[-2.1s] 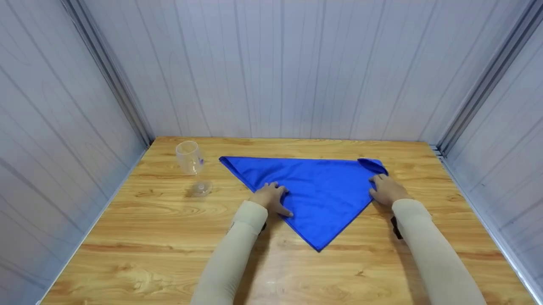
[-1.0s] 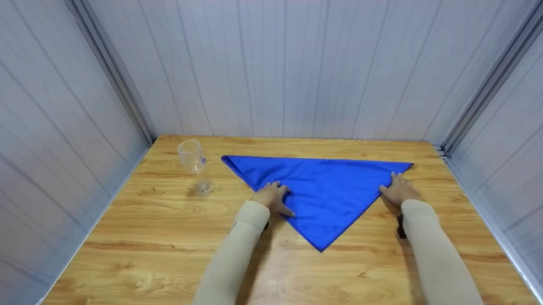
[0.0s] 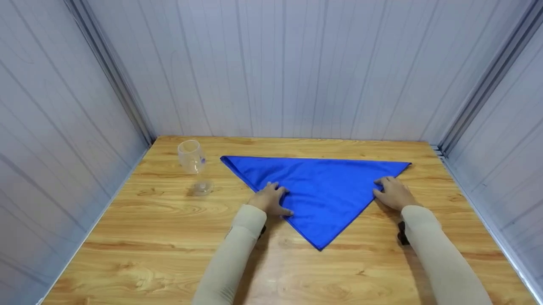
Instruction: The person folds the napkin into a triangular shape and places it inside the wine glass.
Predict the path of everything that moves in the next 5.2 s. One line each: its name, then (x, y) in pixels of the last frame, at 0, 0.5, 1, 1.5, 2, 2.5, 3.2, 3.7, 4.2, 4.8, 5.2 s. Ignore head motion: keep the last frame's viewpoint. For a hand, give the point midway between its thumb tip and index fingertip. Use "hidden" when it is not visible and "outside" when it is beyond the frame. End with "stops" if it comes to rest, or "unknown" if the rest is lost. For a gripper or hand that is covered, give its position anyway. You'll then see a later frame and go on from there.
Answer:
left hand: (288, 200) (286, 204) (290, 213) (300, 225) (311, 243) (308, 243) (307, 239) (305, 238) (305, 239) (310, 239) (312, 235)
right hand: (371, 184) (358, 189) (340, 204) (330, 219) (327, 235) (327, 242) (327, 242) (325, 246) (323, 244) (321, 238) (322, 236)

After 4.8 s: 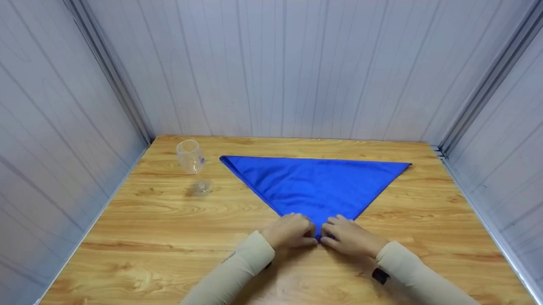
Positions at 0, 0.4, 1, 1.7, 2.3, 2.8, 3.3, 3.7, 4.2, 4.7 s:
left hand: (310, 240) (311, 236) (313, 242) (308, 239) (312, 236) (312, 233) (312, 230) (310, 229) stops
right hand: (320, 239) (321, 237) (320, 237) (321, 236) (320, 238) (318, 233) (319, 230) (319, 229) (320, 228) (323, 226)

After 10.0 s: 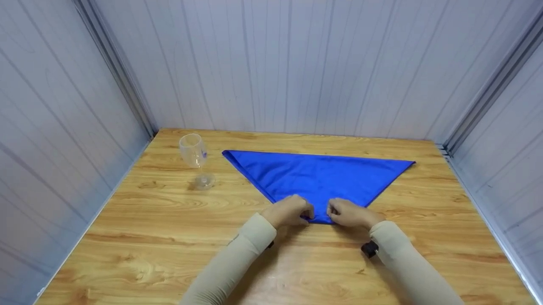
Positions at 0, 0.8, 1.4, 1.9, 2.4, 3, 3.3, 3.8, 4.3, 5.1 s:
left hand: (307, 220) (306, 213) (305, 208) (304, 209) (302, 209) (301, 208) (301, 208) (302, 212) (301, 221) (300, 226)
right hand: (326, 213) (325, 216) (328, 219) (329, 217) (329, 211) (330, 206) (329, 207) (328, 210) (327, 224) (328, 229)

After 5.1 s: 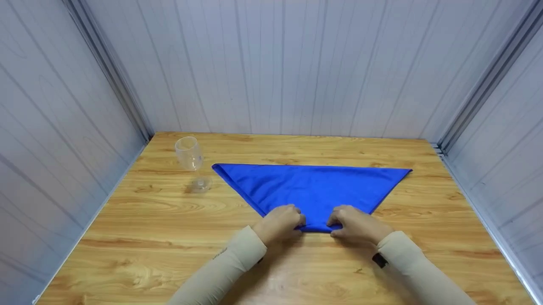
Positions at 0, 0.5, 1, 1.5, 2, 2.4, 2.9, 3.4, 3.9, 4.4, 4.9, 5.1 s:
left hand: (298, 227) (299, 220) (297, 214) (295, 215) (294, 215) (294, 214) (294, 215) (293, 217) (294, 227) (295, 229) (294, 222) (295, 219)
right hand: (326, 229) (326, 229) (327, 227) (327, 225) (327, 216) (326, 214) (327, 216) (327, 221) (329, 225) stops

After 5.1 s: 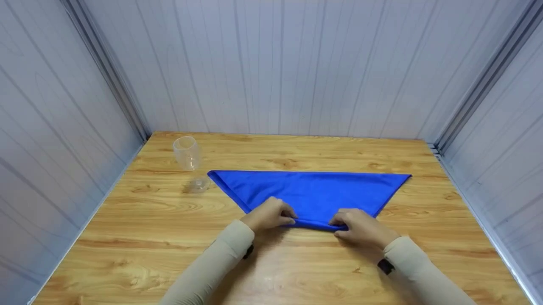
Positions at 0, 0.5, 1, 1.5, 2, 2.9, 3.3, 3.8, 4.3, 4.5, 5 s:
right hand: (329, 228) (329, 228) (328, 221) (328, 215) (327, 215) (328, 223) stops

